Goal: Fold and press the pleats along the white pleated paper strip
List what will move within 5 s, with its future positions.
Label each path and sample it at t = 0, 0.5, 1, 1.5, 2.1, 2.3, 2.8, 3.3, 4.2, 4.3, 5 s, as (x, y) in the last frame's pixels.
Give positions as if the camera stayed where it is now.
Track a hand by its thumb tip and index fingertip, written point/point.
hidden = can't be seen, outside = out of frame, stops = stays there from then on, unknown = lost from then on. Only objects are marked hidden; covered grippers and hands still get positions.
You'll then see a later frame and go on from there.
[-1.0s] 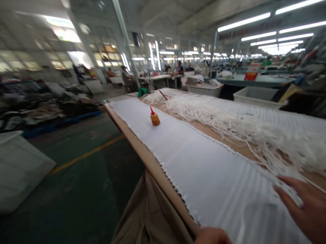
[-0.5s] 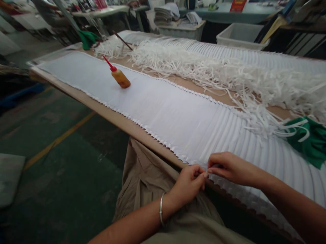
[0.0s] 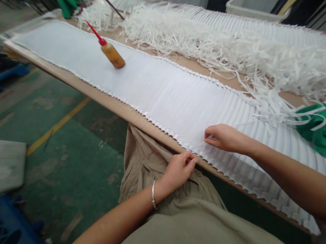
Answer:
thin white ribbon strip: (209, 138) (204, 133) (202, 133) (204, 133) (210, 116) (209, 117) (212, 112) (212, 109) (211, 113) stops
thin white ribbon strip: hidden hidden hidden hidden hidden hidden hidden hidden hidden (261, 77) (223, 152)
left hand: (197, 160)/(197, 165) (192, 155)/(199, 148) (192, 158)/(198, 150) (196, 156)/(198, 149) (194, 154)/(197, 148) (194, 154)/(197, 148) (194, 154)/(196, 149) (195, 154)/(197, 148) (191, 152)/(194, 152) (192, 151)/(197, 151) (208, 159)/(205, 168)
right hand: (206, 140)/(207, 141) (204, 136)/(204, 138) (205, 138)/(205, 141) (207, 133)/(206, 136) (221, 108)/(221, 110) (221, 108)/(220, 110) (227, 97)/(229, 98) (229, 92)/(229, 94) (239, 74)/(239, 77) (259, 72)/(259, 75) (235, 149)/(237, 150)

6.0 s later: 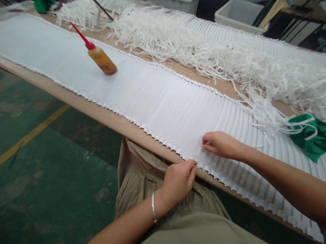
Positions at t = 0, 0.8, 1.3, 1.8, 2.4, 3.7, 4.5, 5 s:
thin white ribbon strip: (205, 144) (210, 135) (212, 128) (213, 122) (211, 119) (205, 121) stops
thin white ribbon strip: hidden hidden hidden hidden hidden (257, 83) (211, 156) (201, 144)
left hand: (194, 169)/(196, 168) (190, 166)/(197, 156) (189, 166)/(197, 156) (188, 167)/(196, 156) (185, 168)/(196, 156) unknown
right hand: (204, 147)/(206, 148) (217, 126)/(219, 127) (216, 120)/(217, 120) (221, 108)/(223, 109) (224, 99)/(225, 100) (257, 82)/(257, 85) (210, 158)/(211, 161) (199, 147)/(201, 148)

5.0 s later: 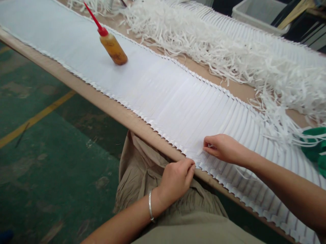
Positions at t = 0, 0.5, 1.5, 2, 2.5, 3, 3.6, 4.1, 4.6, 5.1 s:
thin white ribbon strip: (210, 147) (208, 145) (213, 129) (215, 125) stops
thin white ribbon strip: hidden hidden hidden hidden hidden (260, 95) (253, 136) (225, 156) (227, 162) (206, 158)
left hand: (193, 167)/(194, 169) (190, 165)/(198, 155) (188, 164)/(197, 155) (188, 165)/(197, 155) (186, 164)/(197, 154) (187, 162)/(197, 154) (213, 161)/(224, 152) (211, 167)/(211, 172) (204, 174)/(203, 179) (208, 163)/(203, 169)
right hand: (206, 149)/(208, 151) (205, 147)/(207, 149) (223, 115)/(224, 117) (232, 100)/(234, 101) (231, 99)/(231, 101) (257, 96)/(259, 100) (255, 139)/(253, 141) (258, 153)/(257, 155) (250, 152)/(258, 157) (205, 164)/(202, 163)

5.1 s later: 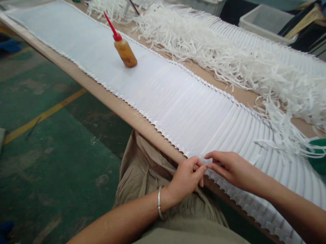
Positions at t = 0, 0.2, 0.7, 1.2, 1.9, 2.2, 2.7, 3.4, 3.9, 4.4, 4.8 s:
thin white ribbon strip: (208, 161) (205, 155) (202, 142) (204, 139) (211, 127) (211, 126) (214, 123) (214, 123) (213, 126) stops
thin white ribbon strip: hidden hidden hidden hidden hidden hidden (262, 142) (262, 142) (262, 143) (222, 164) (208, 159)
left hand: (209, 166)/(204, 172) (200, 161)/(200, 166) (187, 163)/(191, 159) (188, 162)/(195, 151) (187, 161)/(195, 152) (187, 160)/(195, 152) (185, 161)/(194, 152) (186, 160)/(195, 151) (192, 161)/(196, 155) (210, 171)/(209, 178) (199, 169)/(198, 174)
right hand: (207, 167)/(204, 166) (203, 157)/(205, 160) (203, 144)/(205, 146) (203, 142)/(205, 144) (223, 114)/(225, 116) (221, 116)/(223, 117) (233, 102)/(233, 103) (234, 101)/(234, 102) (262, 144)/(267, 148) (236, 160)/(242, 163) (231, 148)/(226, 143)

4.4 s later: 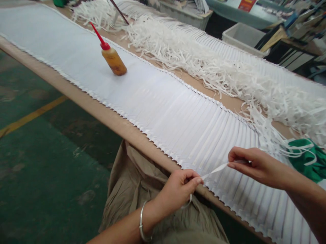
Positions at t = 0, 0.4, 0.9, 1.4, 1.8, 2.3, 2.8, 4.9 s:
thin white ribbon strip: (215, 171) (202, 167) (195, 162) (194, 148) (195, 147) (199, 143) (198, 139) (195, 137)
left hand: (204, 180)/(204, 187) (193, 178)/(193, 184) (187, 168)/(188, 169) (177, 169)/(181, 162) (178, 168)/(185, 156) (177, 168)/(183, 157) (175, 167)/(183, 156) unknown
right hand: (228, 166)/(233, 169) (222, 154)/(217, 149) (192, 163)/(194, 165) (192, 148)/(193, 150) (192, 147)/(193, 148) (205, 132)/(207, 133) (204, 123)/(207, 124) unknown

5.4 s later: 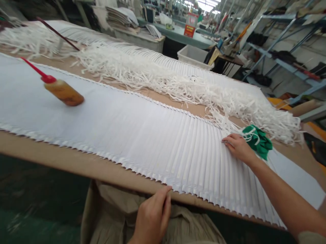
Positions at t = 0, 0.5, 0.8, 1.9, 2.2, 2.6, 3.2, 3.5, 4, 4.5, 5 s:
thin white ribbon strip: (225, 141) (182, 178) (170, 185) (166, 166) (165, 162) (165, 160) (168, 148) (168, 148) (171, 139) stops
left hand: (167, 199)/(172, 190) (179, 185)/(182, 182) (172, 187)/(174, 184) (161, 183)/(163, 184) (160, 186)/(163, 179) (158, 185)/(163, 170) stops
right hand: (225, 144)/(224, 139) (187, 177)/(186, 180) (175, 184)/(174, 185) (168, 166)/(170, 167) (167, 162)/(170, 163) (166, 162)/(170, 163) (176, 132)/(178, 132) (176, 132)/(178, 132) (182, 116)/(184, 117) (182, 115)/(184, 116) (191, 107)/(190, 107)

